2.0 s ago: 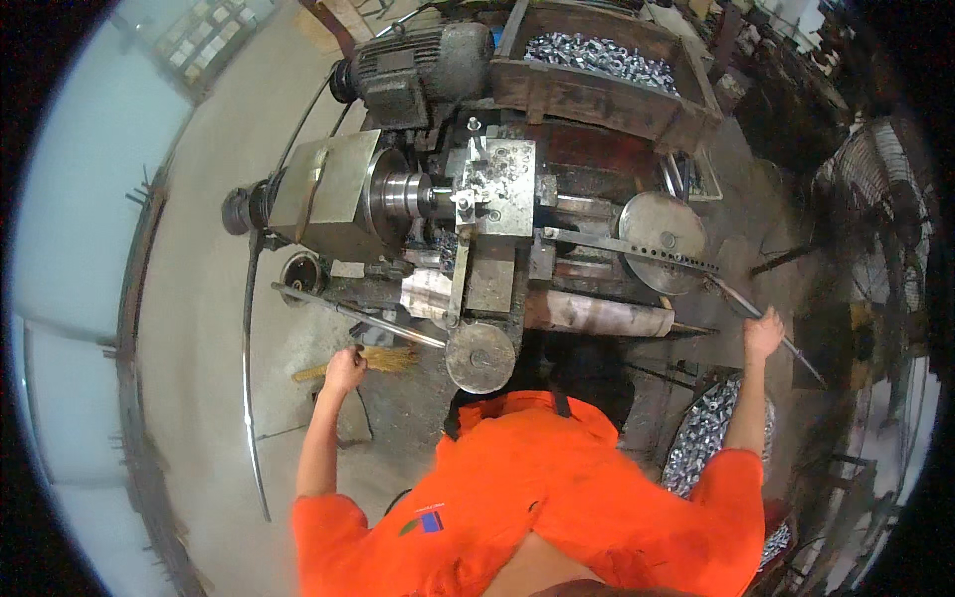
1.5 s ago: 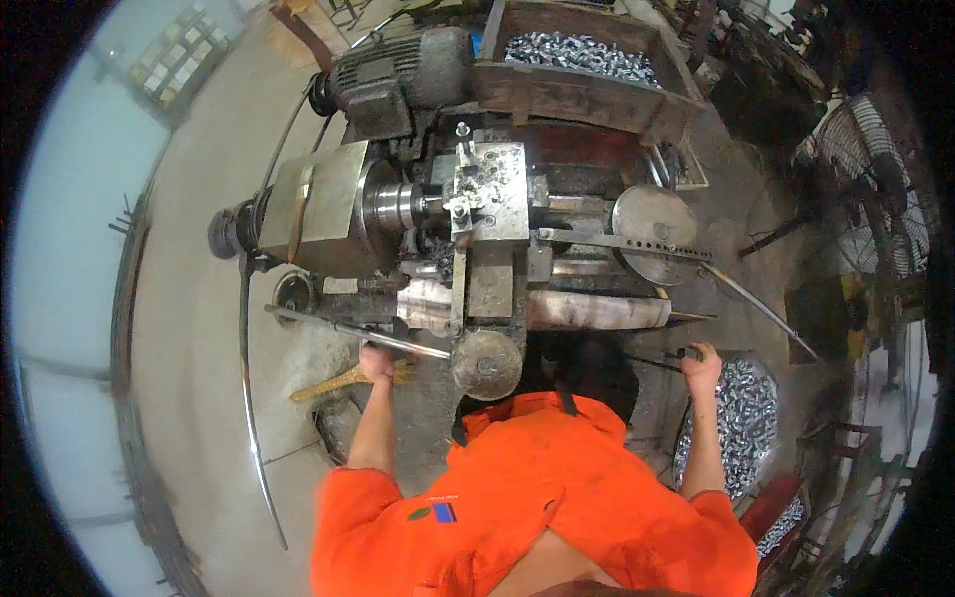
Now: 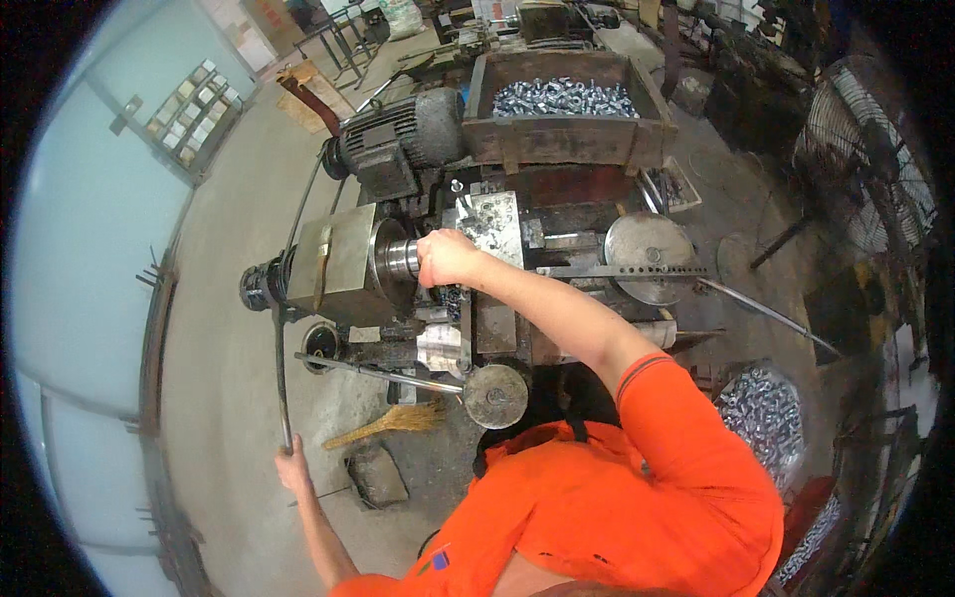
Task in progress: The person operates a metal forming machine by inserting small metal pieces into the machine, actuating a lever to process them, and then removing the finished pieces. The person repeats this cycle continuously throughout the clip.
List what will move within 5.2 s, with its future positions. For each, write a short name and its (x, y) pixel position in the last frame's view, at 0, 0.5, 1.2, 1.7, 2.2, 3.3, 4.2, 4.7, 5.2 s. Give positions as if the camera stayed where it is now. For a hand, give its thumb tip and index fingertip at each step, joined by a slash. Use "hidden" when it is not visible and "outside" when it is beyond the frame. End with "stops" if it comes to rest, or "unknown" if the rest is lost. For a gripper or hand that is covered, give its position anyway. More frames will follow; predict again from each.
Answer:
long curved steel clamping lever: (281, 388) (299, 397) (284, 395) (283, 387) (295, 374) (310, 410) (266, 403) (278, 424) (278, 424)
steel feed lever on large disc: (773, 312) (773, 312) (773, 312) (773, 312) (773, 312) (773, 312) (773, 312) (771, 311) (761, 330)
small shiny metal piece: hidden hidden hidden (741, 373) (743, 388) (456, 241) (464, 243) (440, 255) (440, 255)
left hand: (299, 438)/(292, 452) (323, 435)/(319, 437) (302, 403)/(303, 407) (299, 409)/(300, 410) (306, 415)/(306, 421) (340, 463)/(325, 463) (266, 442)/(261, 437) (391, 397)/(382, 389) (330, 368)/(335, 373)
right hand: (431, 278)/(431, 266) (484, 210)/(487, 198) (719, 398)/(724, 387) (736, 393)/(738, 379) (738, 388)/(741, 383) (448, 265)/(446, 256) (456, 246)/(448, 237) (708, 289)/(704, 279) (762, 350)/(771, 340)

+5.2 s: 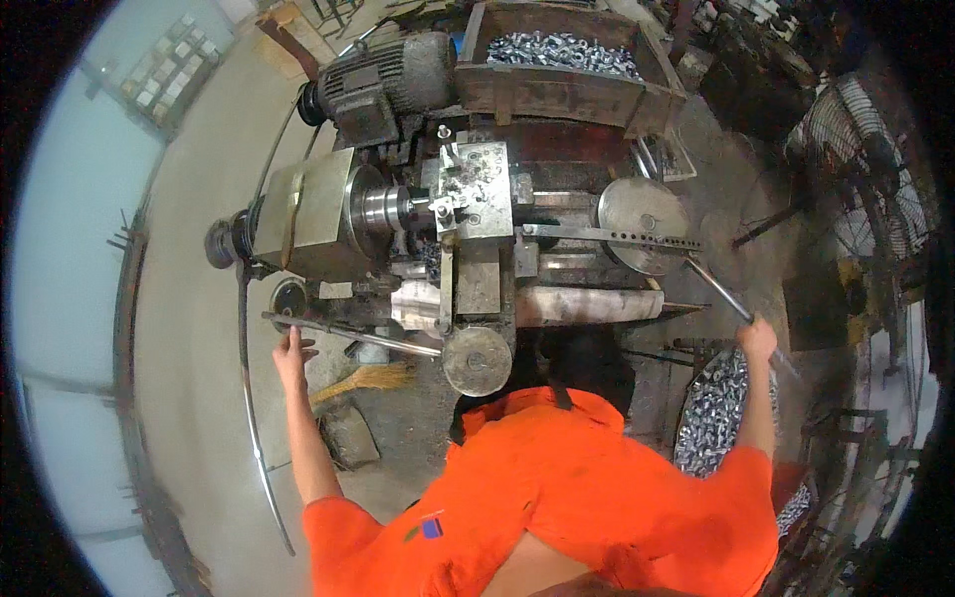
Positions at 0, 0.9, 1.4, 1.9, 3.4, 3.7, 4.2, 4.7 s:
long curved steel clamping lever: (245, 385) (245, 385) (245, 385) (245, 385) (275, 371) (271, 344) (256, 330) (248, 340)
steel feed lever on large disc: (743, 312) (695, 345) (759, 297) stops
small shiny metal piece: (419, 204) (419, 204) (419, 204) (419, 204) (486, 141) hidden hidden hidden
left hand: (298, 325)/(304, 330) (311, 312)/(316, 325) (310, 326)/(319, 329) (385, 339)/(377, 348) (300, 389)/(290, 387) (292, 373)/(291, 372) (271, 361)/(272, 352) (264, 363)/(271, 361)
right hand: (744, 332)/(754, 323) (699, 383)/(711, 370) (713, 305)/(736, 276) (661, 342)/(662, 324) (488, 155)/(476, 142) (555, 156)/(539, 112) (745, 370)/(747, 364) (714, 373)/(716, 366)

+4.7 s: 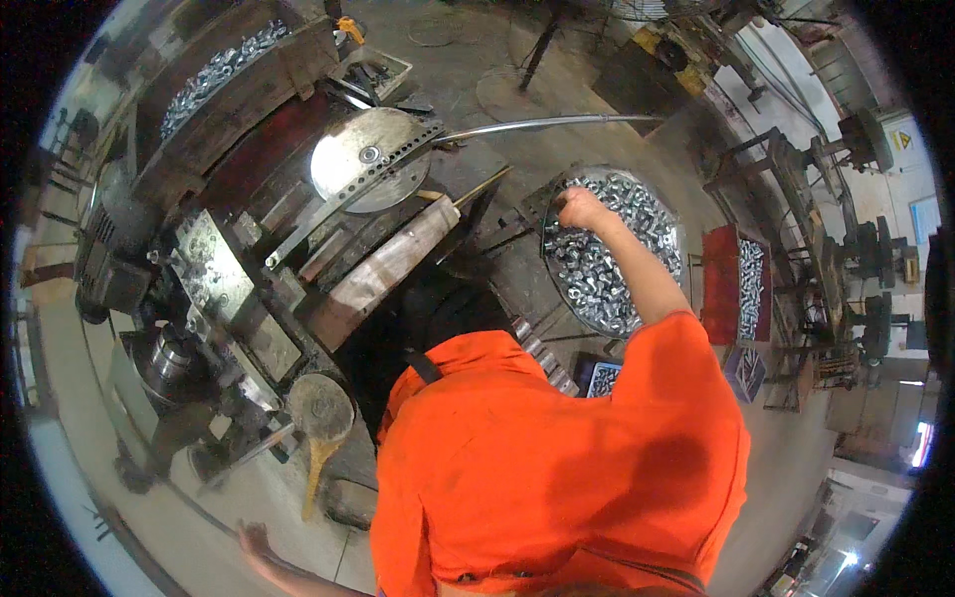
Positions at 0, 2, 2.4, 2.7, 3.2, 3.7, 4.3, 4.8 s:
long curved steel clamping lever: (212, 521) (240, 534) (245, 530) (240, 540) (251, 537) (230, 548) (240, 558) (240, 558)
steel feed lever on large disc: (549, 122) (549, 122) (549, 122) (549, 122) (549, 122) (549, 122) (522, 132) (557, 121)
short black switch handle: hidden hidden hidden hidden hidden hidden (276, 474) (259, 465)
small shiny metal piece: (558, 204) (207, 297) (207, 286) (211, 278) (202, 293) (208, 284) (203, 313) (203, 313)
left hand: (237, 524)/(241, 518) (287, 548)/(276, 553) (287, 539)/(288, 550) (276, 568)/(276, 567) (309, 552)/(304, 554) (271, 585)/(267, 585) (280, 473)/(275, 476) (267, 461)/(260, 460)
right hand: (565, 217)/(563, 209) (204, 326)/(200, 323) (189, 318)/(192, 311) (174, 322)/(183, 318) (158, 335)/(165, 334) (166, 322)/(172, 319) (415, 161)/(398, 158) (548, 136)/(546, 112)

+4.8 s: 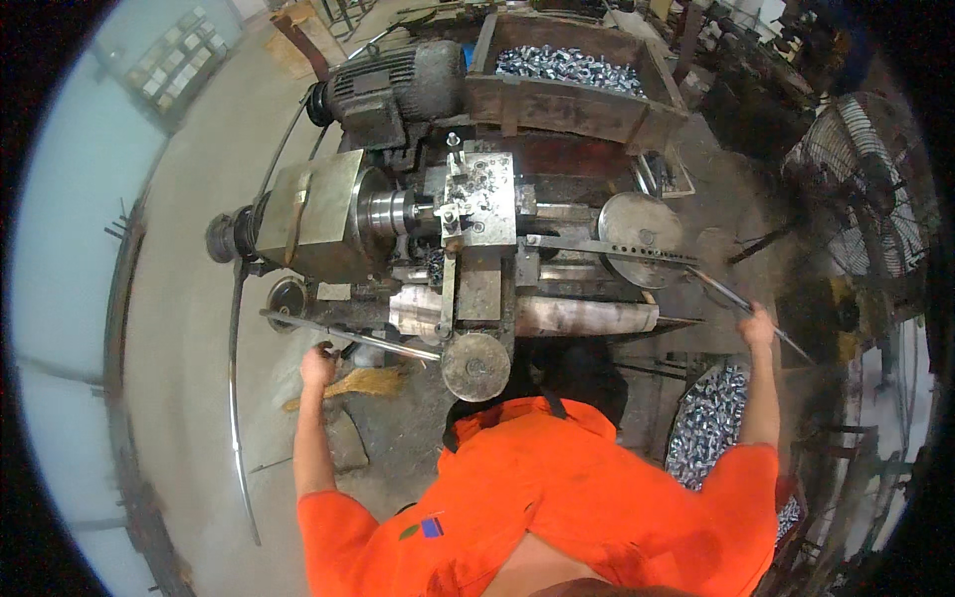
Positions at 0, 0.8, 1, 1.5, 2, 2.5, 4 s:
steel feed lever on large disc: (752, 312) (687, 358) (690, 350) (757, 307) stops
short black switch handle: (324, 348) hidden hidden hidden (366, 356) (352, 372) hidden
left hand: (334, 352)/(329, 345) (319, 314)/(329, 328) (317, 317)/(327, 334) (312, 332)/(324, 339) (373, 349)/(362, 359) (359, 376)/(347, 371) (359, 317)/(352, 310)
right hand: (741, 318)/(751, 299) (673, 407)/(679, 403) (680, 400)/(690, 397) (717, 310)/(741, 288) (655, 358)/(659, 341) (595, 257)/(587, 232) (684, 200)/(678, 174)

